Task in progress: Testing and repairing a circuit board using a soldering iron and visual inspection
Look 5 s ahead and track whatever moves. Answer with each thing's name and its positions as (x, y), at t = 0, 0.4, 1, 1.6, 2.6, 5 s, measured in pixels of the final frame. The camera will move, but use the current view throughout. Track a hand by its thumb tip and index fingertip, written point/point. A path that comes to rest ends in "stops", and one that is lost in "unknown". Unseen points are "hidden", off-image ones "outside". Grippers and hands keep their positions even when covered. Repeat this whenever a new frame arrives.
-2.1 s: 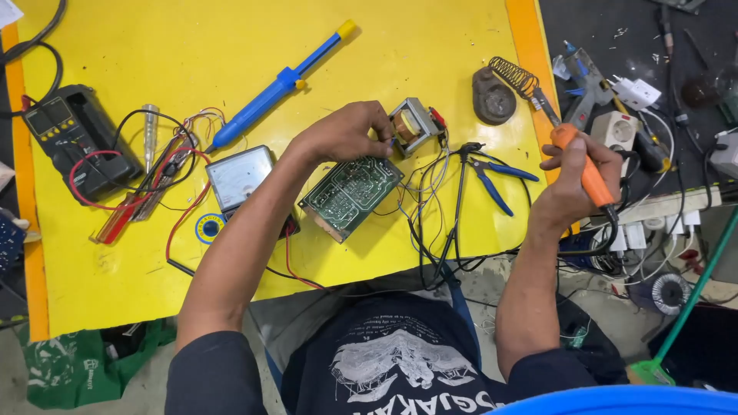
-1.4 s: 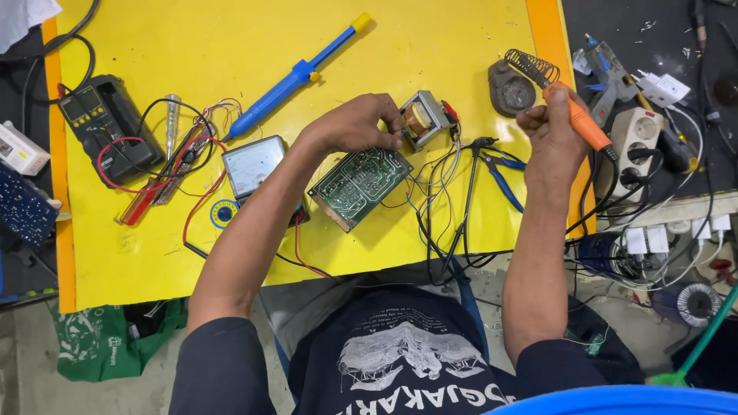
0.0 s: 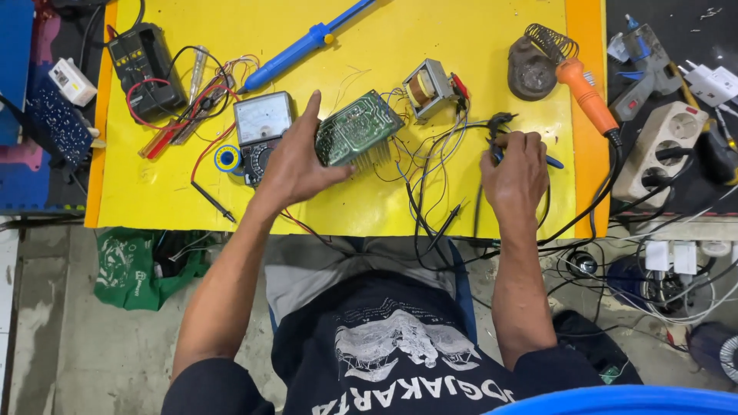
green circuit board with heatsink: (357, 130) (344, 135) (336, 137) (343, 136) (368, 139) (358, 139)
black power plug with cord: (499, 121) (505, 118) (459, 172) (472, 155) (458, 153) outside
left hand: (352, 172)/(312, 91) (331, 152)/(313, 93) (326, 152)/(323, 101) (330, 174)/(331, 101) (358, 191)/(347, 124) (322, 169)/(310, 141)
right hand: (488, 156)/(501, 145) (519, 148)/(522, 137) (435, 201)/(437, 180) (447, 174)/(454, 175) (441, 170)/(449, 173) outside

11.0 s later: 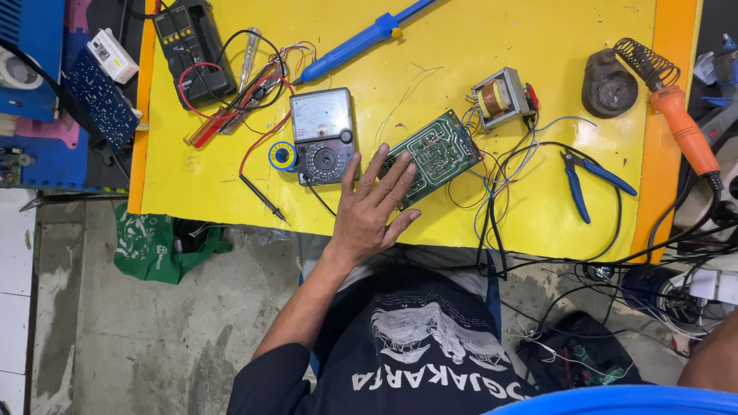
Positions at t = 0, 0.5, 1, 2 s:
left hand: (424, 212)/(419, 167) (424, 212)/(416, 165) (420, 211)/(411, 169) (416, 201)/(410, 154)

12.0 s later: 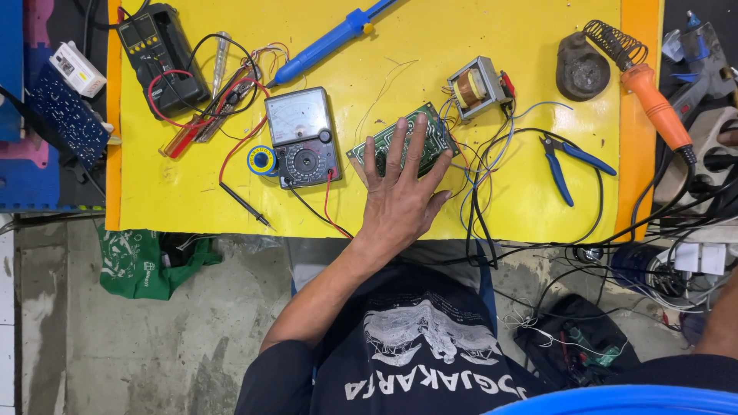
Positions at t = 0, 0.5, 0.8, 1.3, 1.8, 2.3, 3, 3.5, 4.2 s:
left hand: (449, 190)/(452, 157) (448, 190)/(450, 156) (446, 191)/(448, 156) (398, 191)/(361, 138) (387, 213)/(343, 156) stops

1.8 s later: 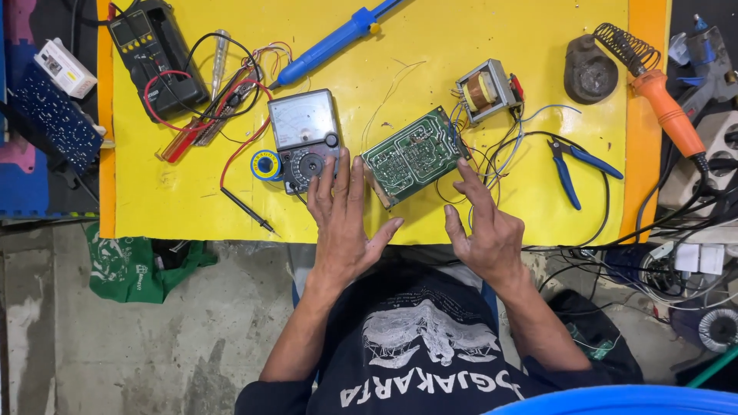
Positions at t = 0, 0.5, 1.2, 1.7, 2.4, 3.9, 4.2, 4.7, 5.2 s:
left hand: (405, 217)/(361, 160) (408, 215)/(366, 159) (407, 213)/(363, 159) (407, 212)/(362, 158) (407, 214)/(363, 160) (369, 198)/(341, 169) (374, 191)/(360, 168) (372, 186)/(356, 166) (371, 184)/(359, 167)

